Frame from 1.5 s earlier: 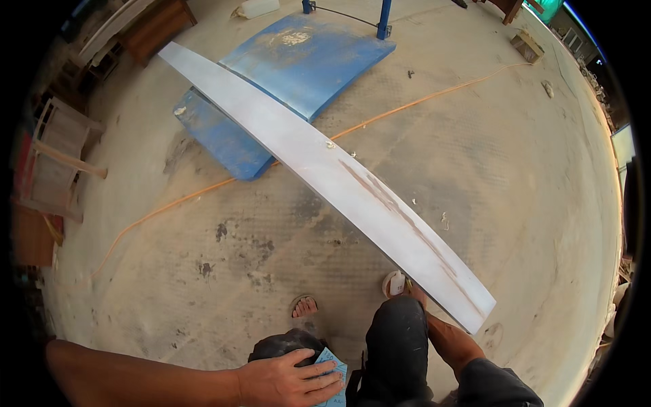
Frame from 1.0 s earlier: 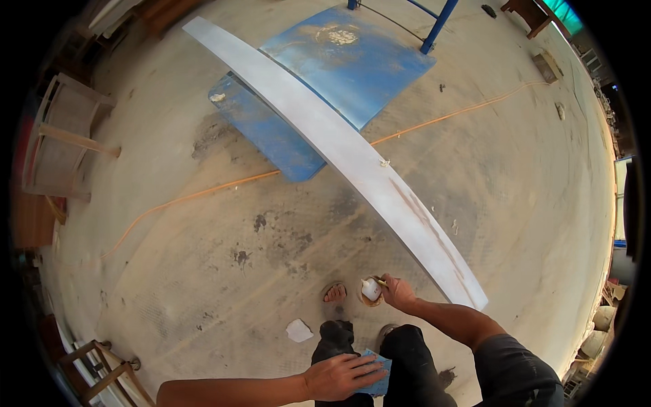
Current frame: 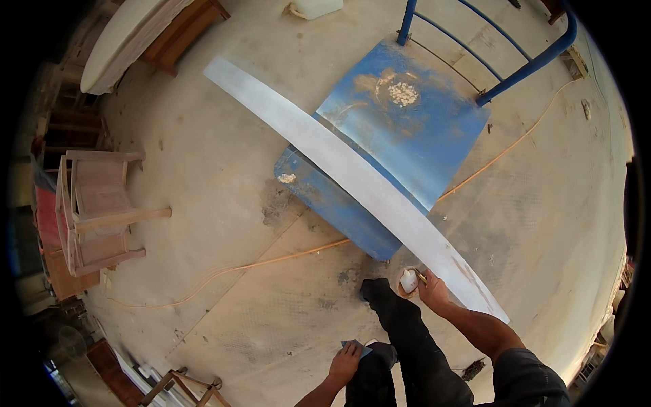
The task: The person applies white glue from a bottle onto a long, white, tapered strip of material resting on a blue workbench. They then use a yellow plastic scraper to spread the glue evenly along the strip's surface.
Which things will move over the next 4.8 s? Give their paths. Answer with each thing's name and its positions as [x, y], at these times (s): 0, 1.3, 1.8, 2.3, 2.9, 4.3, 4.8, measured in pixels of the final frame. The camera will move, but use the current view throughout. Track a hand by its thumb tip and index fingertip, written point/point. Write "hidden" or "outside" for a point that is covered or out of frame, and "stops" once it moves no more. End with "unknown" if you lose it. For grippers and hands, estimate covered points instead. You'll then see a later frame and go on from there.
white glue bottle: [409, 280] [417, 162] stops
round tub of orange filler powder: [409, 284] [413, 166] stops
yellow-handled scraper: [421, 277] [442, 191] [424, 174] stops
folded sandpaper with blue backing: [355, 349] [327, 116] [327, 108] [313, 92] [309, 87] stops
left hand: [356, 357]/[359, 346] [326, 122]/[330, 114] [322, 114]/[322, 112] [314, 93]/[302, 99] [308, 91]/[294, 102] stops
right hand: [419, 281]/[422, 275] [440, 189]/[440, 194] [414, 176]/[412, 175] [415, 178]/[414, 179] [388, 193]/[390, 191] [373, 194]/[378, 179] unknown

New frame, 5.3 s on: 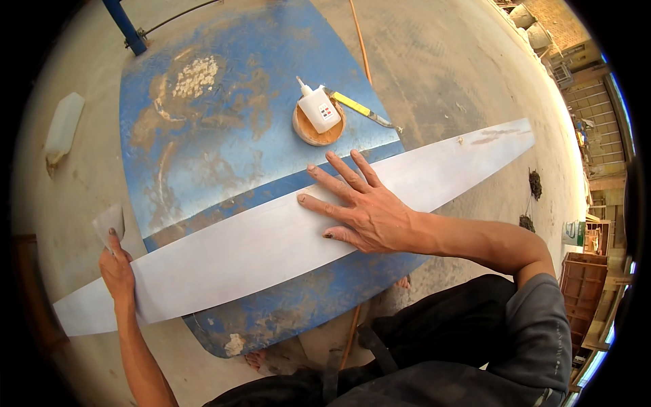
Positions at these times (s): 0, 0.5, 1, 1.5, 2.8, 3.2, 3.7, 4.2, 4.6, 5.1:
white glue bottle: [318, 109] [318, 109] [318, 109] [318, 109] [318, 109] [316, 107] [312, 113] [341, 128] [379, 178] [378, 178]
right hand: [327, 235]/[305, 201] [321, 255]/[302, 205] [293, 256]/[275, 202] [283, 288]/[263, 227] [319, 256]/[311, 202] [326, 121]/[332, 94] [311, 130]/[322, 99] [342, 140]/[331, 125] [380, 189]/[362, 174] [379, 190]/[367, 175]

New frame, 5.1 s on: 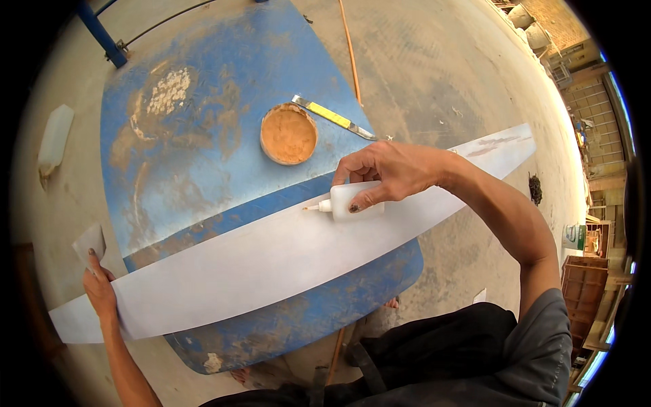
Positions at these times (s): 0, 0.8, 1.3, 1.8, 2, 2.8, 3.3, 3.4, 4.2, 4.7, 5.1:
white glue bottle: [354, 200] [354, 201] [353, 202] [355, 202] [355, 201] [338, 206] [322, 210] [317, 211] [333, 210] [309, 221] [306, 222]
right hand: [356, 212]/[345, 194] [356, 208]/[349, 191] [356, 208]/[349, 193] [358, 204]/[350, 192] [357, 207]/[350, 192] [339, 208]/[336, 196] [323, 214]/[322, 198] [320, 215]/[320, 199] [333, 213]/[332, 199] [312, 226]/[311, 208] [312, 224]/[310, 209]

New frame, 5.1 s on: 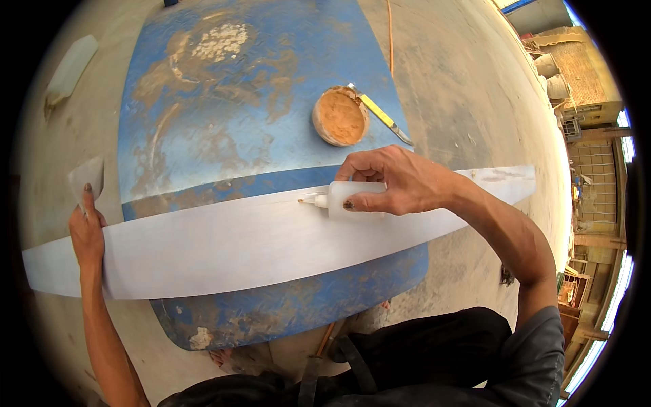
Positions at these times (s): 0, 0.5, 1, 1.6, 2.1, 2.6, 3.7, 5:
white glue bottle: [353, 200] [352, 200] [346, 198] [321, 198] [301, 199] [288, 202] [256, 216] [232, 221]
left hand: [88, 187]/[94, 227] [88, 186]/[97, 225] [90, 185]/[98, 224] [90, 185]/[99, 224] [91, 183]/[100, 222] [92, 182]/[101, 221] [95, 181]/[101, 213] [95, 179]/[102, 200]
right hand: [353, 205]/[348, 191] [350, 206]/[347, 188] [342, 203]/[342, 187] [319, 204]/[320, 187] [299, 205]/[299, 187] [283, 208]/[287, 186] [255, 220]/[251, 200] [230, 228]/[233, 207]

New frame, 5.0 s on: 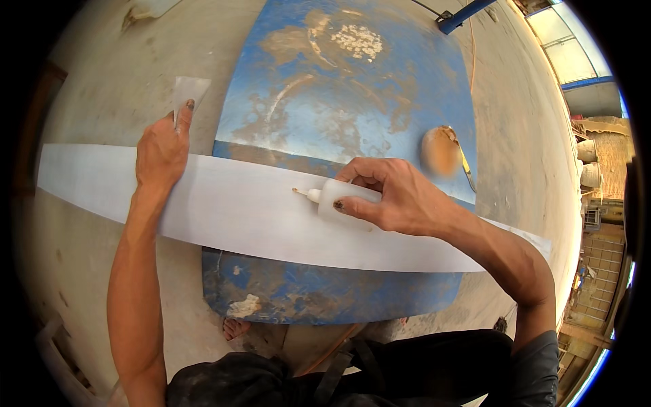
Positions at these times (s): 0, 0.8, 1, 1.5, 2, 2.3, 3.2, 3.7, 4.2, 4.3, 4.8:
white glue bottle: [345, 202] [360, 210] [356, 209] [363, 209] [364, 207] [350, 202] [458, 143] [439, 145] stops
yellow-handled scraper: [465, 162] [465, 162] [465, 162] [465, 162] [465, 162] [465, 162] [465, 162] [465, 162] [458, 156] [462, 165] [476, 148]
folded sandpaper with blue backing: [189, 97] [187, 98] [188, 96] [189, 96] [192, 93] [195, 91] [182, 99] [173, 98] [168, 97] [179, 99] [171, 104]
left hand: [191, 101]/[179, 128] [189, 102]/[175, 134] [191, 101]/[177, 129] [190, 102]/[180, 126] [191, 101]/[184, 121] [194, 100]/[187, 122] [182, 108]/[172, 132] [173, 106]/[164, 118] [167, 106]/[161, 106] [169, 106]/[166, 110] [166, 105]/[157, 130]
right hand: [346, 207]/[346, 190] [362, 213]/[359, 199] [357, 211]/[356, 198] [364, 211]/[361, 197] [362, 209]/[358, 193] [346, 206]/[348, 189] [461, 150]/[464, 139] [444, 152]/[448, 143] [458, 186]/[462, 178] [456, 182]/[461, 174] [468, 156]/[470, 150]

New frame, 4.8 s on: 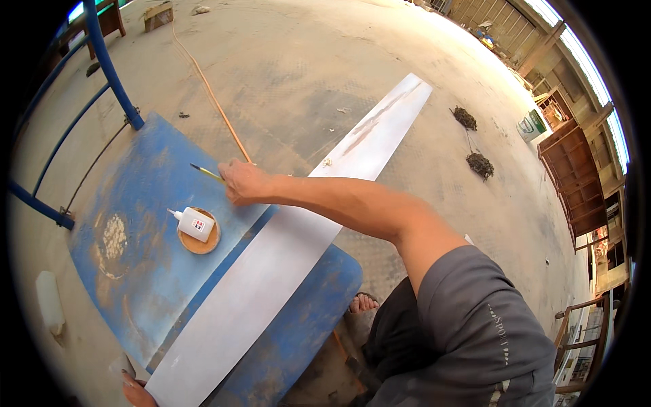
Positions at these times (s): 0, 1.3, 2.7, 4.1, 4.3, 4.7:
yellow-handled scraper: [216, 177] [242, 260] [239, 257] [228, 272] [236, 261] [228, 273]
left hand: [121, 372]/[136, 383] [120, 379]/[143, 398] stops
right hand: [226, 182]/[224, 175] [271, 260]/[238, 274] [265, 255]/[238, 273] [256, 265]/[230, 283] [262, 258]/[236, 276] [258, 265]/[230, 282]

